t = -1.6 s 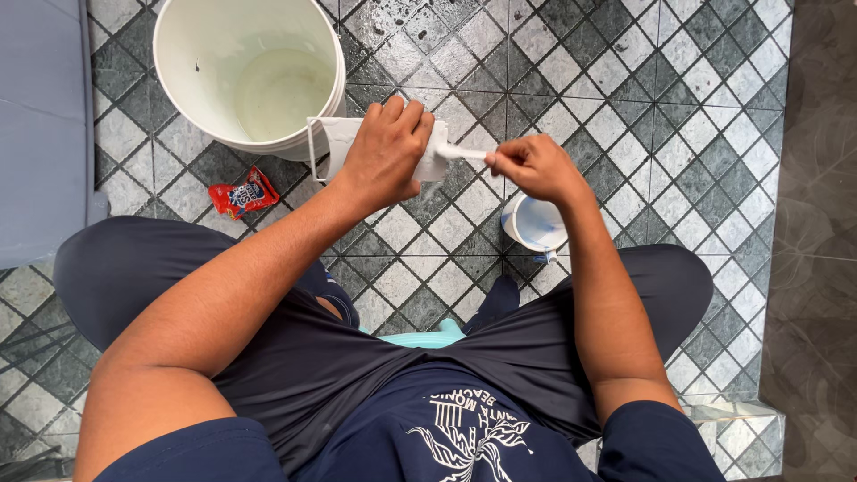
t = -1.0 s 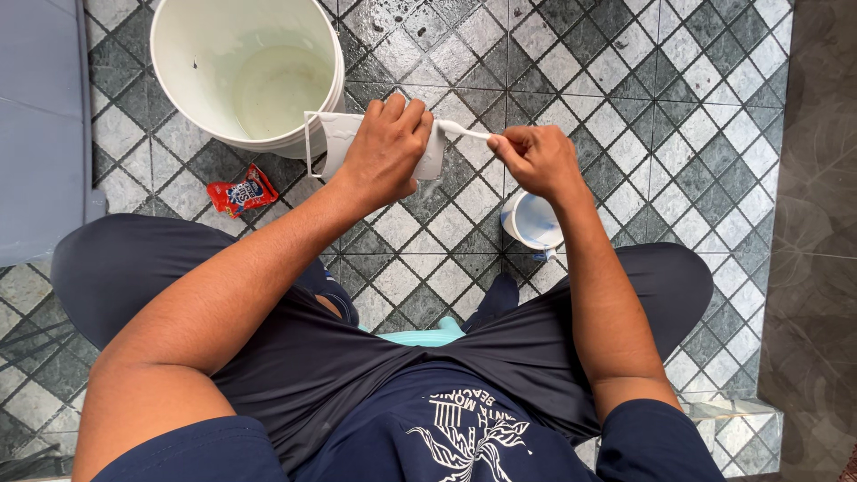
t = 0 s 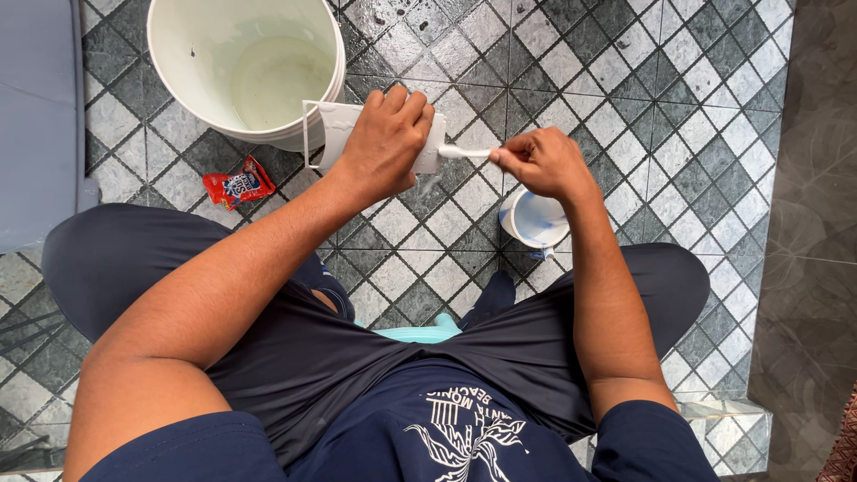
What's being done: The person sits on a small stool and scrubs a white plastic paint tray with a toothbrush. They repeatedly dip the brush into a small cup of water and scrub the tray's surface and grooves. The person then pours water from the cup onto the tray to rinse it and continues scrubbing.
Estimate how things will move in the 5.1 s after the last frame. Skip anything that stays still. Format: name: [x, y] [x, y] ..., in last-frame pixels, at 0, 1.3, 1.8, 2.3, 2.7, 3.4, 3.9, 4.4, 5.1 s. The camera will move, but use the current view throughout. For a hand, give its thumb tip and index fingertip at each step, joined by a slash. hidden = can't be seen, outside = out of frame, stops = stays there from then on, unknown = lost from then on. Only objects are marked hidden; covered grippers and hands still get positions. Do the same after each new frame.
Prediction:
white plastic tray: [374, 138] [379, 142] [378, 144] [376, 144] [375, 143] [378, 144] [382, 143] [395, 143] [386, 138]
white and orange toothbrush: [493, 154] [482, 160] [484, 148] [478, 172] [485, 154] [482, 164] [472, 165] [496, 133] [477, 146]
left hand: [400, 152]/[417, 116] [409, 172]/[425, 121] [402, 171]/[425, 124] [405, 173]/[425, 127] [400, 170]/[421, 121] [410, 169]/[429, 118] [415, 174]/[431, 114] [428, 167]/[421, 99] [421, 165]/[421, 95]
right hand: [491, 156]/[504, 167] [482, 162]/[488, 174] [483, 150]/[489, 165] [474, 179]/[491, 185] [484, 158]/[491, 173] [479, 168]/[494, 182] [467, 169]/[487, 189] [493, 134]/[497, 164] [476, 154]/[481, 175]

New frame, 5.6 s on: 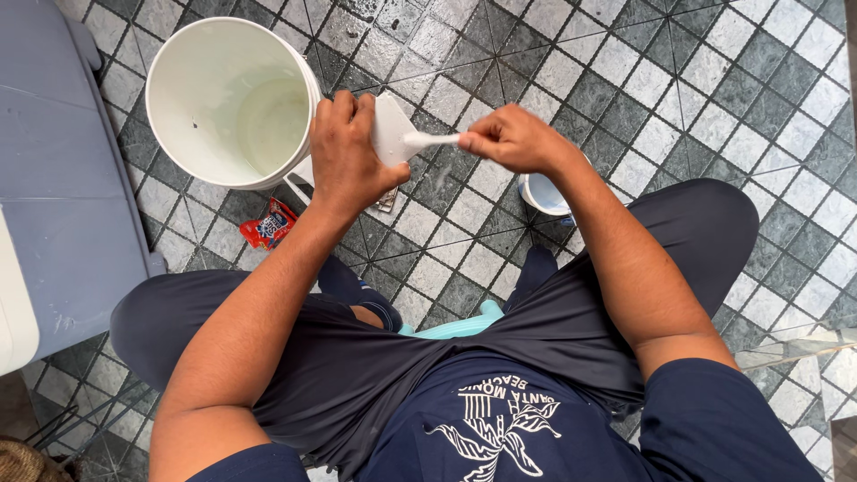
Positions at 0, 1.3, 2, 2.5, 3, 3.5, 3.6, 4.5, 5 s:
white plastic tray: [351, 151] [380, 153] [427, 102] [434, 111] [417, 99] stops
white and orange toothbrush: [461, 138] [449, 106] [516, 59] [516, 47] [512, 52] [448, 144] [466, 128] [489, 100] [468, 128]
left hand: [399, 162]/[369, 109] [418, 174]/[409, 106] [356, 97]/[371, 117] [401, 159]/[408, 174] [374, 138]/[386, 159] [374, 133]/[385, 160] [374, 133]/[383, 162] [374, 134]/[385, 162] [379, 135]/[388, 169]
right hand: [461, 144]/[479, 163] [437, 141]/[436, 147] [492, 90]/[486, 98] [495, 80]/[489, 85] [501, 72]/[495, 72] [453, 145]/[468, 169] [470, 129]/[481, 159] [495, 107]/[497, 140] [473, 131]/[474, 158]

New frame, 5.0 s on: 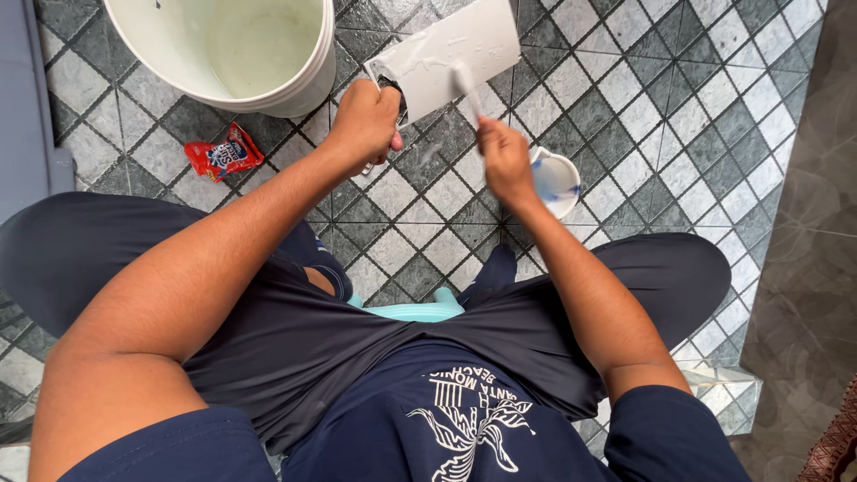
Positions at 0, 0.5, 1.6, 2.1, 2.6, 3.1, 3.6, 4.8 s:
white and orange toothbrush: [479, 115] [499, 107] [514, 100] [491, 115] [478, 121] [458, 132] [458, 131] [504, 95]
right hand: [485, 120]/[476, 148] [503, 114]/[495, 146] [519, 106]/[506, 140] [495, 120]/[491, 155] [480, 121]/[482, 158] [462, 138]/[462, 168] [463, 138]/[465, 170] [510, 100]/[501, 135]

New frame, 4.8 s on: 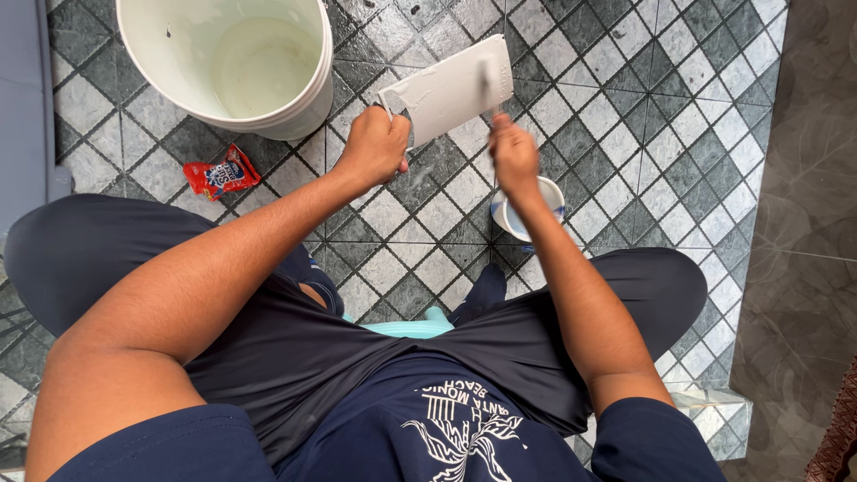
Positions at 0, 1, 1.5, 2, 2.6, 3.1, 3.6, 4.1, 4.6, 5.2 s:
white plastic tray: [447, 91] [452, 78] [459, 74] [460, 80] [460, 81] [462, 79] [463, 71] [465, 60] [468, 63] [458, 63]
white and orange toothbrush: [497, 114] [509, 86] [489, 101] [453, 124] [459, 114] [479, 104] [459, 122] [451, 127] [471, 121] [504, 97]
left hand: [399, 120]/[402, 152] [403, 104]/[397, 139] [412, 97]/[402, 133] [413, 99]/[403, 130] [413, 98]/[402, 121] [414, 99]/[404, 121] [413, 95]/[401, 116] [412, 86]/[405, 129] [414, 86]/[405, 128] [405, 92]/[403, 137]
right hand: [502, 118]/[494, 152] [509, 94]/[495, 127] [487, 103]/[481, 139] [457, 125]/[455, 161] [462, 114]/[458, 153] [479, 108]/[472, 146] [466, 122]/[455, 143] [462, 128]/[459, 160] [478, 120]/[469, 152] [507, 103]/[496, 140]

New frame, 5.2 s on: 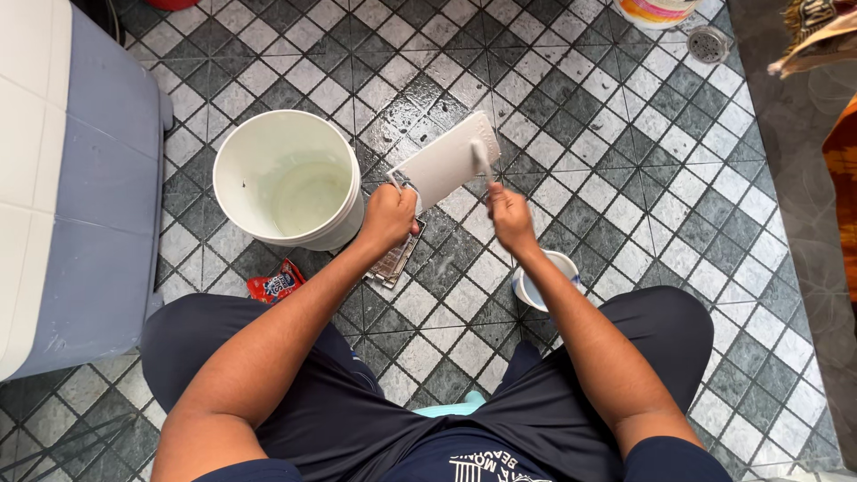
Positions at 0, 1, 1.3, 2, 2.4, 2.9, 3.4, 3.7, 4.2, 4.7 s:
white plastic tray: [445, 162] [434, 143] [435, 147] [436, 153] [437, 152] [440, 154] [435, 152] [438, 153] [439, 151] [436, 159]
white and orange toothbrush: [491, 181] [470, 202] [473, 197] [500, 177] [498, 183] [494, 188] [514, 164] [499, 174] [534, 162] [490, 179]
left hand: [408, 189]/[411, 223] [404, 193]/[410, 201] [406, 195]/[410, 203] [407, 198]/[410, 206] [406, 197]/[410, 206] [407, 198]/[412, 207] [404, 194]/[410, 208] [403, 191]/[408, 220] [400, 186]/[406, 208] [402, 191]/[404, 223]
right hand: [495, 185]/[493, 215] [474, 204]/[479, 228] [480, 202]/[479, 224] [502, 176]/[507, 205] [499, 185]/[505, 212] [494, 188]/[498, 209] [519, 169]/[516, 197] [503, 176]/[504, 205] [538, 166]/[528, 198] [491, 184]/[494, 213]

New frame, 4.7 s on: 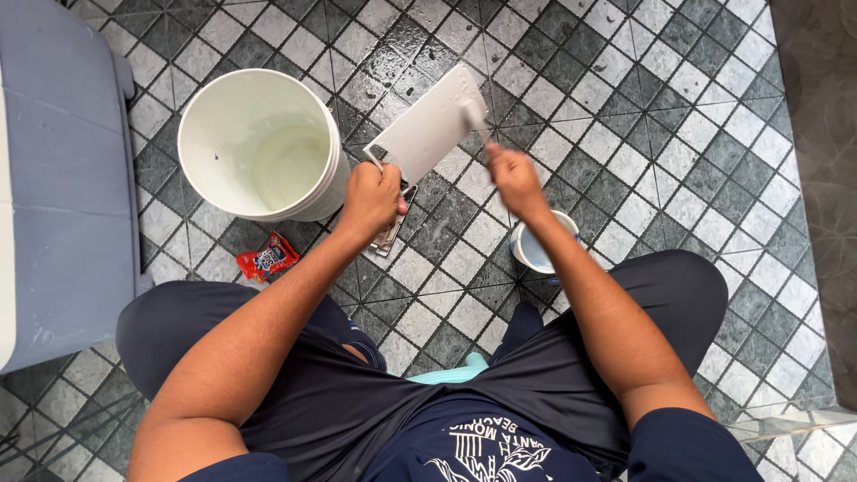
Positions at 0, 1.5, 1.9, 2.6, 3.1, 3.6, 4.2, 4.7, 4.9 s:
white and orange toothbrush: [489, 143] [466, 161] [456, 176] [478, 145] [470, 154] [477, 150] [473, 156] [443, 184] [467, 158]
left hand: [391, 166]/[397, 202] [396, 166]/[393, 192] [398, 163]/[391, 175] [404, 169]/[391, 174] [402, 170]/[390, 177] [395, 169]/[385, 172] [420, 177]/[397, 181] [401, 165]/[401, 171] [398, 160]/[394, 178]
right hand: [491, 149]/[495, 181] [468, 161]/[476, 194] [463, 173]/[472, 202] [484, 149]/[486, 187] [478, 153]/[486, 191] [480, 152]/[487, 190] [477, 155]/[488, 192] [450, 183]/[462, 214] [466, 161]/[481, 197]

